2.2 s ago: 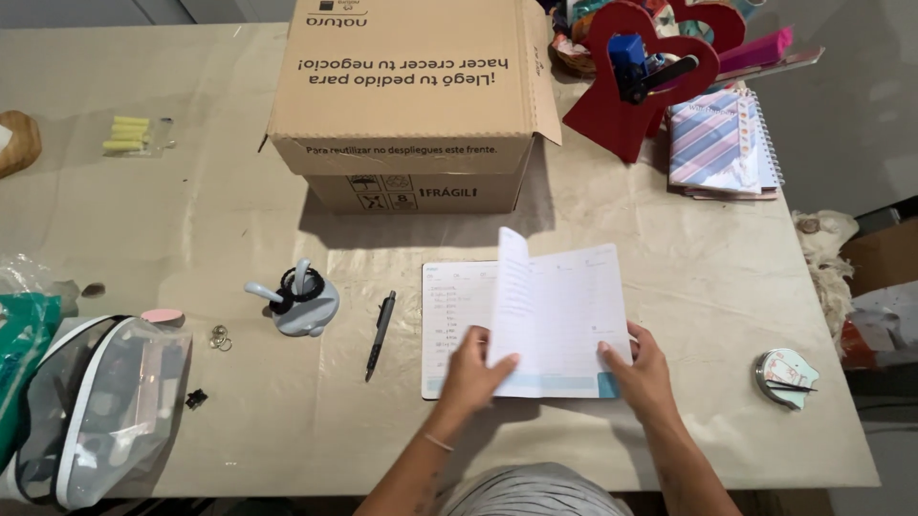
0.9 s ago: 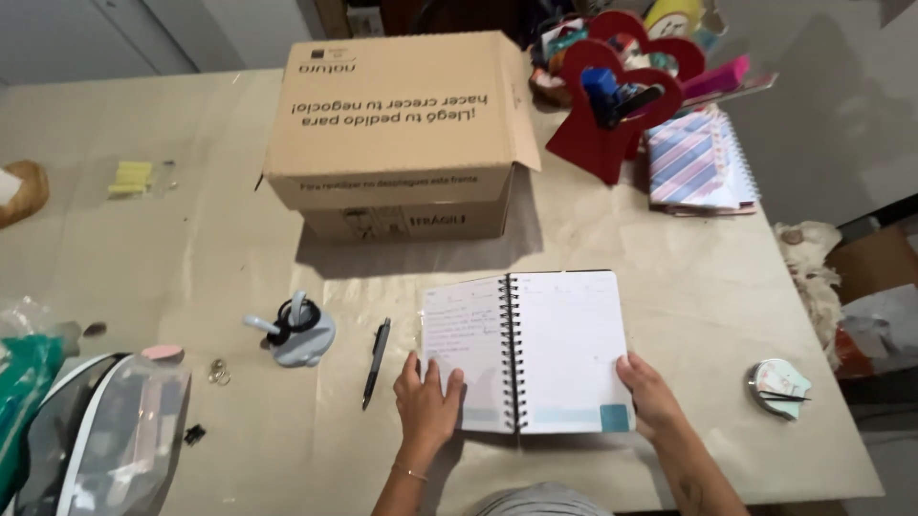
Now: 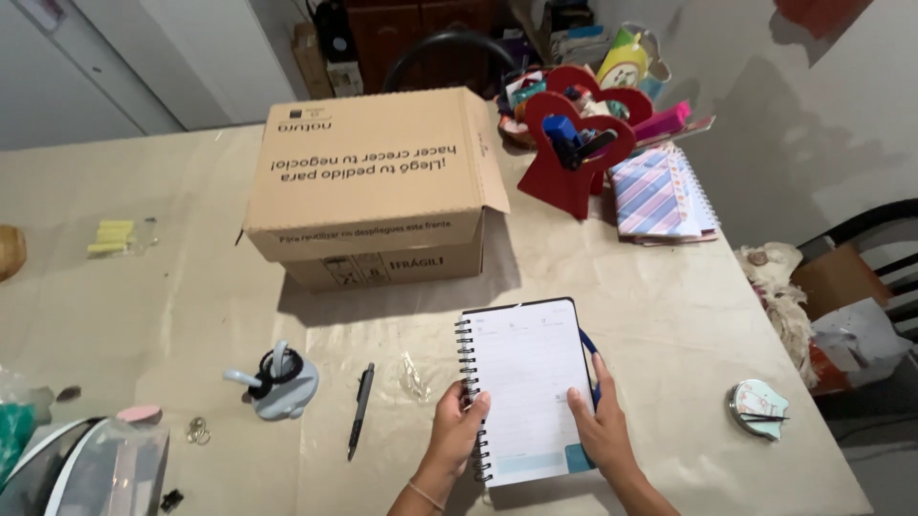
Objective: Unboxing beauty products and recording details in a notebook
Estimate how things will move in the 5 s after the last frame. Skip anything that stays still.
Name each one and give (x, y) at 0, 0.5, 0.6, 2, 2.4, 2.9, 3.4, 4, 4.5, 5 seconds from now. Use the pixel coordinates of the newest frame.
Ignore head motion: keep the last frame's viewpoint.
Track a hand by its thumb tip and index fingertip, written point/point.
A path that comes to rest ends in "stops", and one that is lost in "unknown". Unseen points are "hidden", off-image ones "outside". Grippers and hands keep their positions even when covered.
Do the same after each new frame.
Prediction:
spiral notebook with lined pages: (526, 391) (566, 377) (562, 380) (542, 356) stops
Natura cardboard box: (373, 186) (373, 186) (373, 186) (373, 186) (376, 189) (391, 202) (385, 211) (386, 204) (388, 207) (367, 190)
left hand: (486, 391)/(484, 380) (454, 395)/(425, 360) (401, 408)/(373, 378) (323, 259)/(235, 237) (311, 251)/(254, 220) (333, 287)/(281, 266) (320, 302)/(258, 274) (297, 305)/(231, 259) (292, 318)/(256, 268) (152, 96)/(132, 71)
right hand: (571, 388)/(597, 356) (607, 379)/(623, 353) (603, 381)/(619, 352) (500, 288)/(538, 228) (444, 233)/(481, 185) (481, 236)/(493, 192) (501, 244)/(513, 206) (538, 185)/(540, 166) (528, 217)/(516, 221) (499, 242)/(494, 236)

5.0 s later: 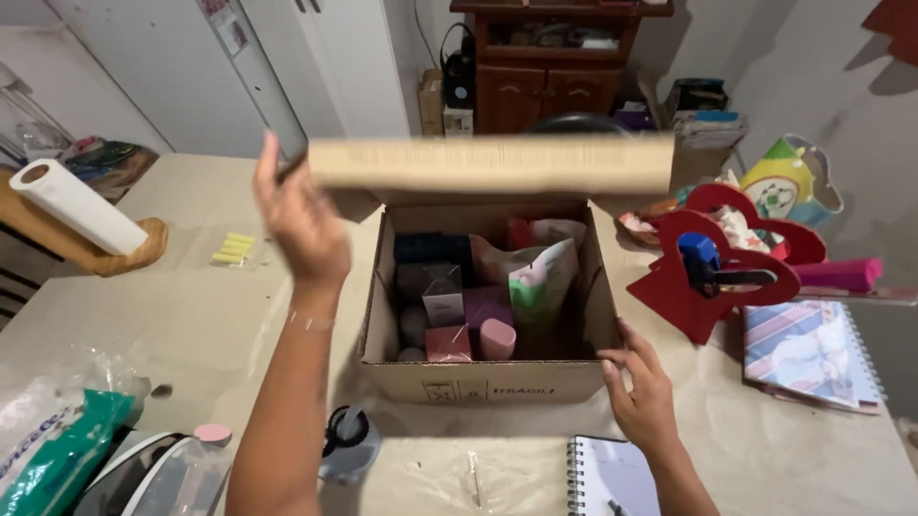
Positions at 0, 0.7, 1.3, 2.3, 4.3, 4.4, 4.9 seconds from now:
Natura cardboard box: (488, 294) (493, 294) (496, 293) (417, 295) stops
left hand: (320, 181)/(309, 155) (403, 202)/(398, 168) (403, 217)/(402, 202) (376, 368)/(336, 322) unknown
right hand: (608, 365)/(602, 355) (612, 361)/(602, 357) (610, 358)/(599, 356) (572, 381)/(642, 342) (602, 497)/(603, 444) (600, 504)/(599, 450) (605, 432)/(605, 413)

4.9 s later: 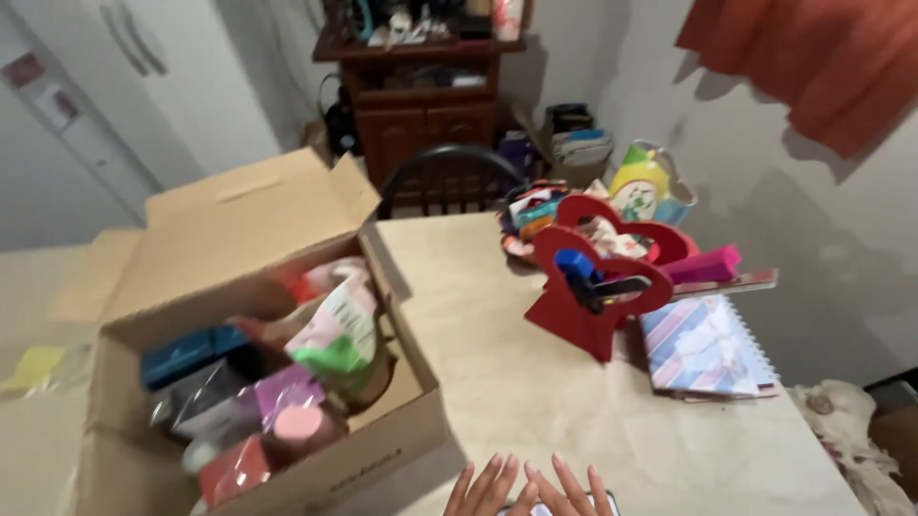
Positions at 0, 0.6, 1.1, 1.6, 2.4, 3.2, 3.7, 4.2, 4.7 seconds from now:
Natura cardboard box: (258, 384) (258, 384) (258, 384) (258, 384) (290, 417) (276, 452) stops
pink and green refill pouch: (340, 337) (340, 337) (340, 337) (340, 337) (340, 337) (340, 337) (340, 337) (319, 342) (334, 343)
left hand: outside/(529, 485) (509, 515)/(509, 476) outside/(516, 483) outside/(419, 482) (250, 444)/(206, 410) (237, 363)/(230, 326) (297, 317)/(303, 303) (276, 304)/(291, 301) (296, 302)/(301, 303)
right hand: (527, 504)/(521, 480) outside/(507, 490) outside/(508, 476) outside (411, 434)/(391, 381) (404, 446)/(390, 391) (395, 445)/(388, 387) stops

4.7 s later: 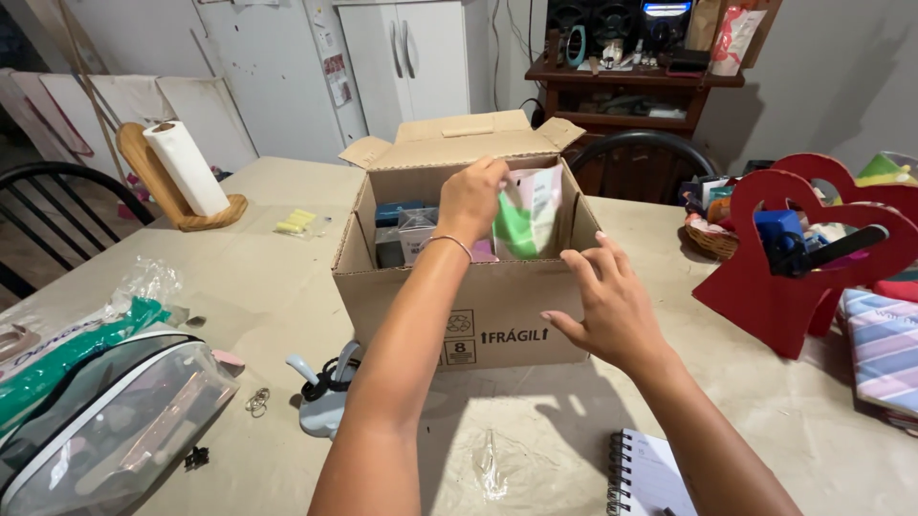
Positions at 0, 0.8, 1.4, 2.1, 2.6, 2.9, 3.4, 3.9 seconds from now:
white Humor perfume box: (417, 234) (417, 234) (422, 238) (422, 135) (477, 211) (491, 239) (579, 343) (587, 342)
pink and green refill pouch: (528, 212) (524, 236) stops
left hand: (503, 183)/(506, 186) (419, 242)/(409, 203) (420, 256)/(419, 202) (391, 68)/(346, 52) (451, 105)/(419, 76) (484, 150)/(462, 117) (586, 324)/(571, 267) (580, 364)/(556, 310)
right hand: (548, 318)/(565, 255) (548, 317)/(567, 259) (549, 316)/(568, 259) (549, 309)/(568, 261) (557, 303)/(571, 259) (574, 303)/(570, 255) outside/(701, 501) (719, 499)/(726, 427)

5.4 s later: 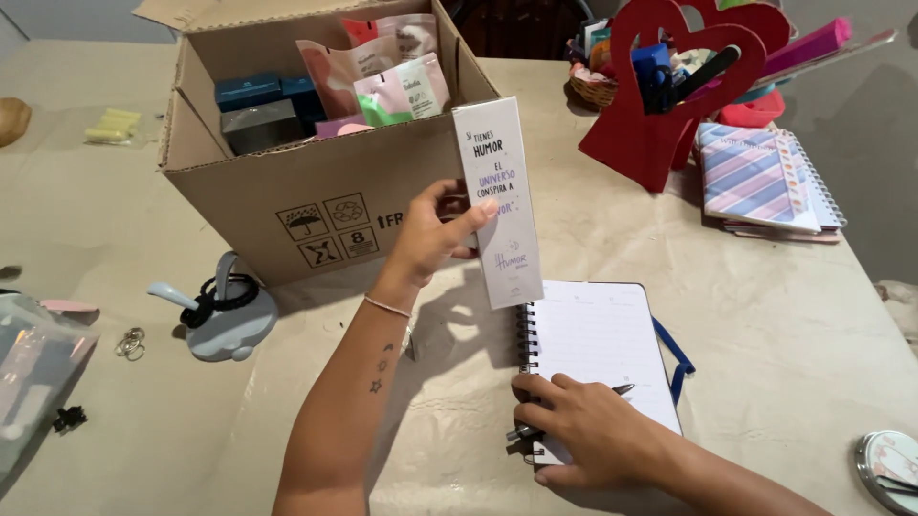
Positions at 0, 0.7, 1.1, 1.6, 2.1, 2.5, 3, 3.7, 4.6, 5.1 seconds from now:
black pen: (571, 413) (572, 407) (588, 393) (650, 289) (654, 276) (664, 267) (665, 267) (610, 258) (606, 258) (602, 259)
white Humor perfume box: (499, 204) (509, 211) (508, 213) (501, 220) (502, 220) (499, 222) stops
left hand: (490, 208)/(475, 195) (499, 213)/(485, 203) (498, 213)/(486, 202) (497, 222)/(475, 202) (495, 224)/(476, 201) (498, 240)/(472, 205) (496, 260)/(477, 210) (494, 266)/(480, 220) stops
right hand: (543, 480)/(523, 422) (548, 471)/(531, 419) (585, 398)/(545, 366) (638, 272)/(610, 287) (620, 286)/(619, 289) (632, 273)/(625, 285) (590, 301)/(599, 282) (553, 298)/(557, 291) stops

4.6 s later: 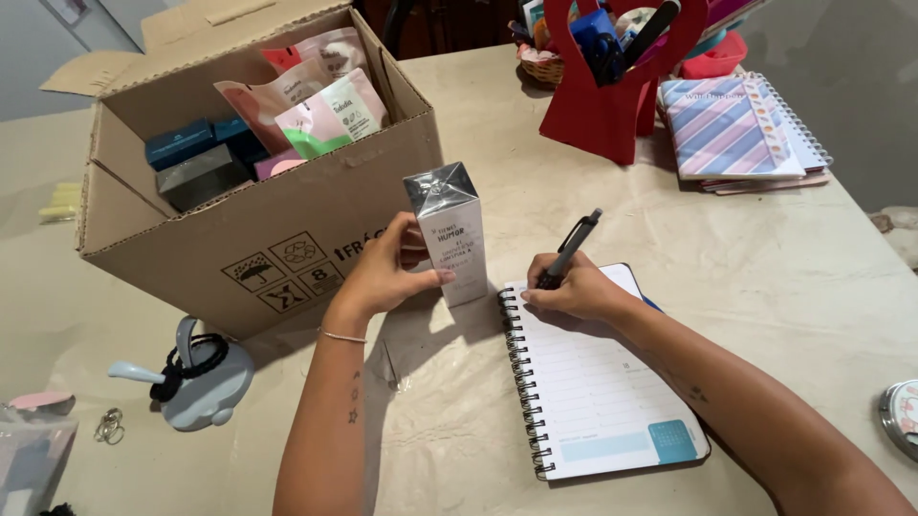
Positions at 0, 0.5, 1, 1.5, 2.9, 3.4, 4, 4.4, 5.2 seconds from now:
right hand: (527, 302)/(527, 295) (527, 298)/(530, 292) (528, 299)/(531, 293) (532, 300)/(533, 296) (542, 296)/(544, 290) stops

